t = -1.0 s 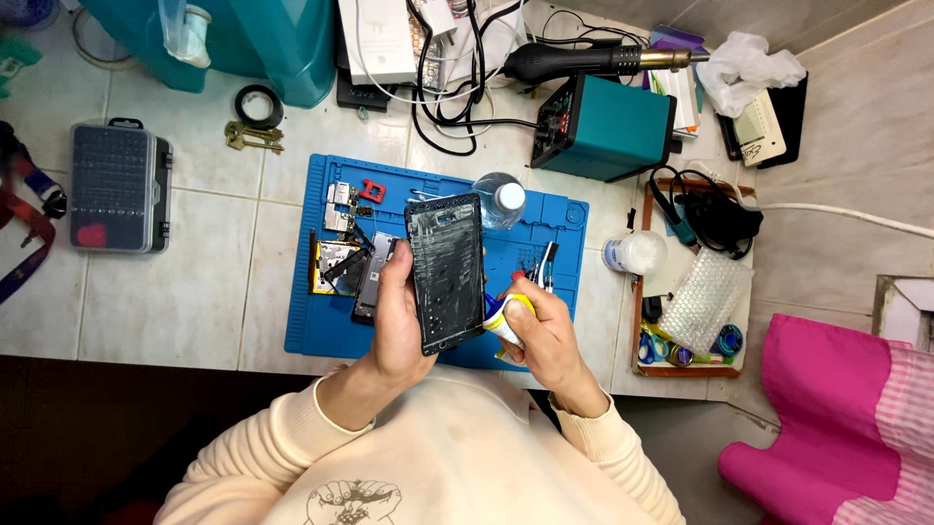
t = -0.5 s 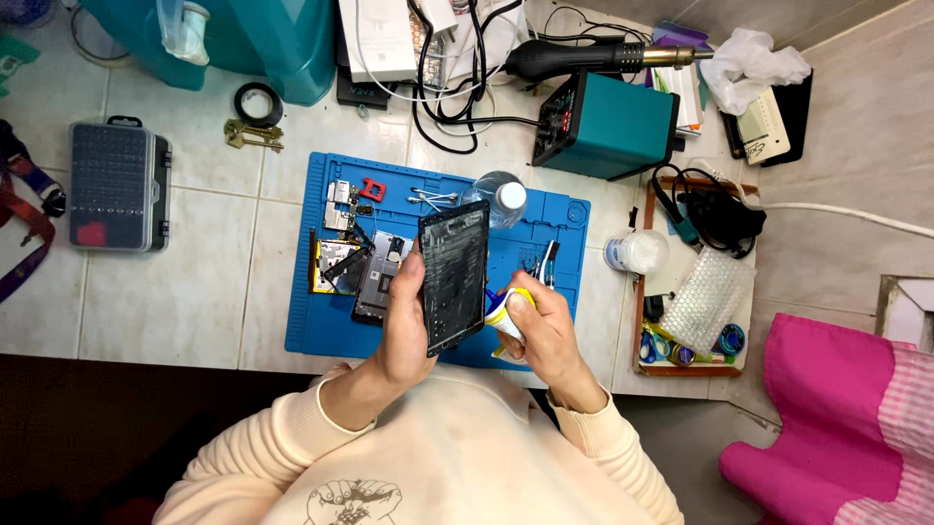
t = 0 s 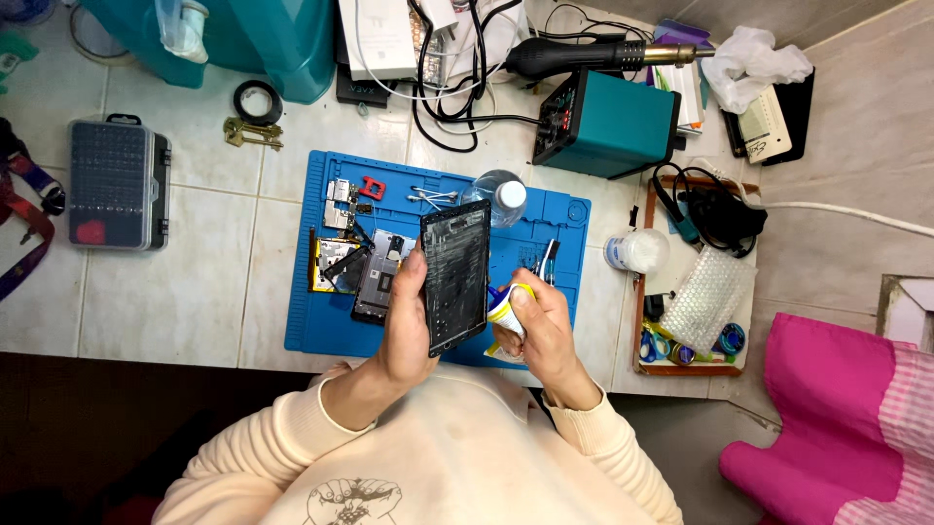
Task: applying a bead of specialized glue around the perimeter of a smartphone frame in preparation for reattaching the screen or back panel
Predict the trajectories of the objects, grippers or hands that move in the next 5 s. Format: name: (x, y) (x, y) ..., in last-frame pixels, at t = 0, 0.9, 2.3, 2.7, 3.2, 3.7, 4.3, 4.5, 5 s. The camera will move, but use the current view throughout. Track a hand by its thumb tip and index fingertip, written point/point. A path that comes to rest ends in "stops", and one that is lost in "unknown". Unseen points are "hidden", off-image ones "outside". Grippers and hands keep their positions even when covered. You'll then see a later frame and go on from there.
black smartphone frame: (455, 277) (437, 268) (436, 286) (434, 281) (440, 279) (437, 277) (435, 281) (438, 282) (443, 290)
yellow and white glue tube with blue nozzle: (509, 312) (517, 327) (538, 332) (539, 316) (549, 326) (539, 335) (527, 312) (521, 322) (504, 326)
left hand: (423, 261)/(457, 227) (398, 233)/(442, 228) (396, 249)/(446, 247) (395, 243)/(441, 242) (400, 239)/(443, 236) (395, 239)/(439, 235) (398, 240)/(443, 235) (399, 241)/(445, 236) (400, 262)/(446, 237)
right hand: (516, 291)/(503, 315) (500, 351)/(520, 305) (578, 306)/(544, 329) (581, 297)/(532, 306) (562, 324)/(538, 309) (554, 338)/(534, 336) (533, 314)/(519, 262) (518, 323)/(505, 293) (496, 326)/(483, 302)

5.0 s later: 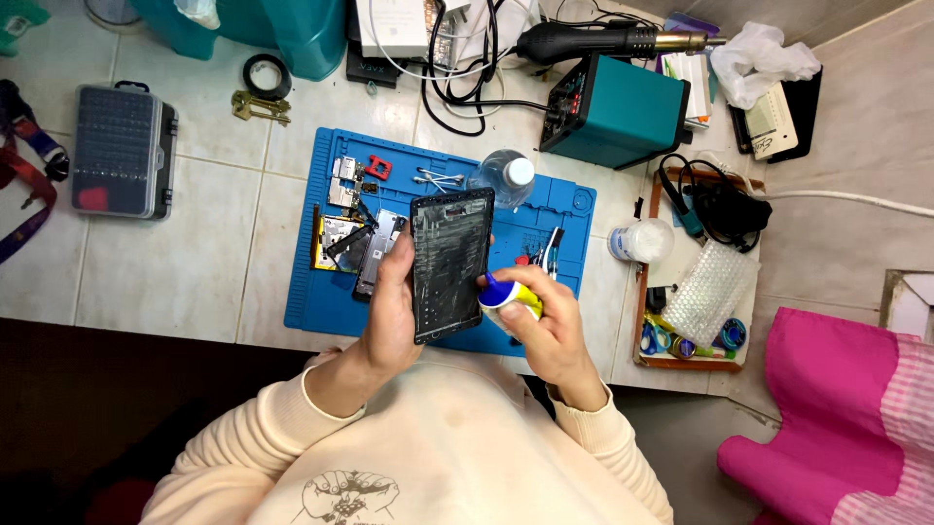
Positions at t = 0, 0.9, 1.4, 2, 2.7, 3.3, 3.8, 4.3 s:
black smartphone frame: (451, 265) (448, 259) (448, 259) (445, 262) (444, 261) (446, 260) (446, 260) (421, 226)
yellow and white glue tube with blue nozzle: (511, 305) (517, 283) (516, 284) (517, 286) (525, 287) (522, 289) (535, 260) (539, 290)
left hand: (409, 235)/(456, 214) (413, 242)/(445, 222) (417, 245)/(447, 224) (412, 237)/(449, 218) (405, 221)/(450, 222) (407, 223)/(452, 227) (414, 219)/(462, 217) (369, 187)/(435, 176)
right hand: (502, 304)/(490, 281) (505, 279)/(510, 266) (504, 280)/(507, 267) (508, 275)/(503, 272) (520, 275)/(510, 273) (515, 279)/(506, 277) (535, 249)/(523, 244) (533, 295)/(530, 274)

